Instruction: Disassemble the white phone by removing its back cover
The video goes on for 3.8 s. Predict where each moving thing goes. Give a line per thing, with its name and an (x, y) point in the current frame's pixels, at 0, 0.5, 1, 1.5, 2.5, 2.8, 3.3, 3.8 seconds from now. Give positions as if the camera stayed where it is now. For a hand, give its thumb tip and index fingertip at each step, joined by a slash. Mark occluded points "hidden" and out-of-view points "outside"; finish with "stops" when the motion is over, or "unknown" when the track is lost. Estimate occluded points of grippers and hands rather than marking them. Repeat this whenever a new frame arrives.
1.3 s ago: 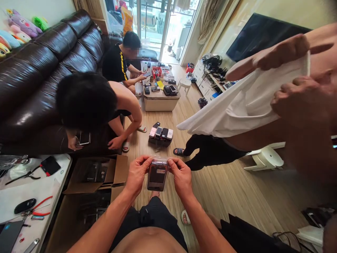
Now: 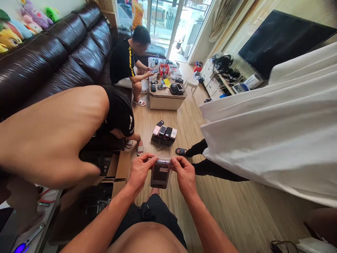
phone in clear plastic bag: (161, 173) (159, 174) (161, 173) (161, 176) (164, 180) (162, 179) (163, 185) (163, 180)
left hand: (160, 157)/(158, 159) (159, 158)/(157, 159) (162, 160)/(161, 162) (163, 163)/(162, 164) (168, 168)/(165, 168) (168, 167)/(165, 170) (167, 165)/(163, 167) (162, 160)/(158, 164)
right hand: (173, 158)/(171, 161) (169, 160)/(169, 163) (170, 163)/(170, 165) (171, 164)/(171, 167) (172, 168)/(173, 171) (169, 168)/(169, 170) (170, 165)/(170, 169) (172, 165)/(171, 168)

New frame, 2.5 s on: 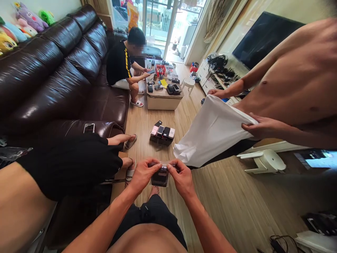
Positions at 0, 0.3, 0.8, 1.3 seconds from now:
left hand: (163, 164)/(161, 165) (163, 164)/(161, 167) (163, 162)/(159, 165) (158, 158)/(154, 162)

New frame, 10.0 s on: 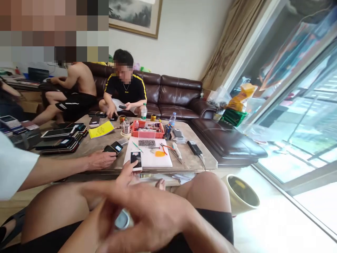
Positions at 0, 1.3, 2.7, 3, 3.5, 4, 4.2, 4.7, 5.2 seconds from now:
white smartphone: (136, 161) (141, 161) (142, 161) (143, 161) (142, 162) (148, 163) (148, 163) (148, 165) (141, 167)
left hand: (140, 160)/(140, 159) (140, 152)/(140, 154) (142, 153)/(140, 155) (144, 153)/(140, 154) (144, 156)/(138, 153) (150, 159)/(146, 152) (149, 157)/(147, 151) (150, 162)/(144, 153) (144, 162)/(135, 158)
right hand: (102, 251)/(88, 190) (143, 173)/(142, 167) (145, 162)/(145, 160) (146, 159)/(146, 160) (146, 160)/(147, 162) (152, 159)/(152, 164) (151, 159)/(151, 164) (150, 159)/(150, 164) (144, 164)/(141, 165)

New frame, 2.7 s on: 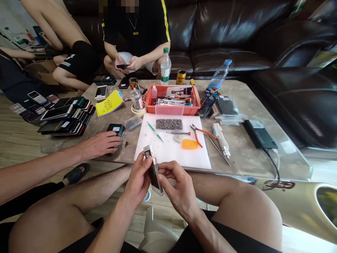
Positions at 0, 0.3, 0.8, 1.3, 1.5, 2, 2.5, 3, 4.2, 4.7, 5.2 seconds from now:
white smartphone: (153, 170) (155, 172) (153, 170) (164, 175) (164, 176) (164, 178) (153, 172) (147, 161) (149, 157) hidden hidden
left hand: (152, 156)/(151, 152) (156, 161)/(151, 153) (157, 162)/(148, 150) (166, 177)/(160, 150) (164, 177)/(162, 150) (167, 186)/(158, 151) (158, 169)/(147, 151) (152, 154)/(143, 145) (153, 151)/(145, 140) unknown
right hand: (159, 175)/(158, 171) (159, 169)/(159, 170) (161, 167)/(163, 170) (171, 165)/(172, 170) (170, 165)/(170, 169) (167, 165)/(168, 171) (158, 168)/(155, 166) (148, 135)/(144, 132) (149, 139)/(149, 139) (150, 139)/(148, 140) (147, 137)/(145, 140)

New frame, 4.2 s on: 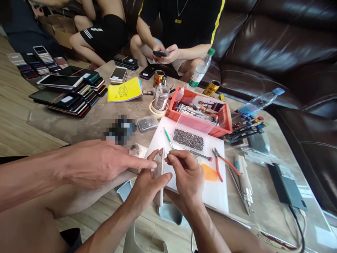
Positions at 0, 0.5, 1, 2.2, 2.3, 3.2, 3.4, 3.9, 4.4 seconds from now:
white smartphone: (161, 176) hidden hidden (147, 218) (147, 228) (142, 247) (141, 247) (139, 233) (142, 208)
small SIM card tray: hidden hidden hidden hidden hidden hidden hidden (173, 193) (156, 149)
right hand: (170, 156)/(169, 155) (170, 157)/(168, 157) (170, 155)/(166, 157) (161, 190)/(162, 192) (163, 197)/(167, 201) (158, 208)/(163, 211) (158, 208)/(163, 210) (163, 170)/(168, 175) (160, 144)/(159, 144)

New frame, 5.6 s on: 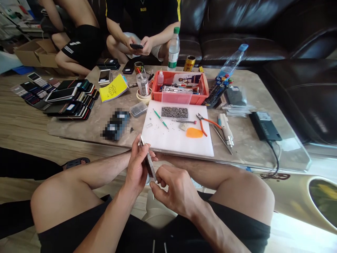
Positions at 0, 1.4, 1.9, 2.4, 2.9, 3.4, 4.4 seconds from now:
white smartphone: (148, 160) (146, 163) (145, 163) (147, 163) (147, 163) (143, 165) (147, 158)
left hand: (148, 145)/(142, 136) (149, 156)/(142, 134) (149, 159)/(139, 132) (151, 161)/(140, 133) (152, 159)/(140, 132) (140, 157)/(138, 132) (147, 145)/(139, 143)
right hand: (154, 183)/(162, 186) (150, 191)/(150, 170) (156, 187)/(151, 169) (158, 184)/(153, 167) (158, 182)/(152, 168) (151, 188)/(149, 175) (160, 168)/(157, 167)

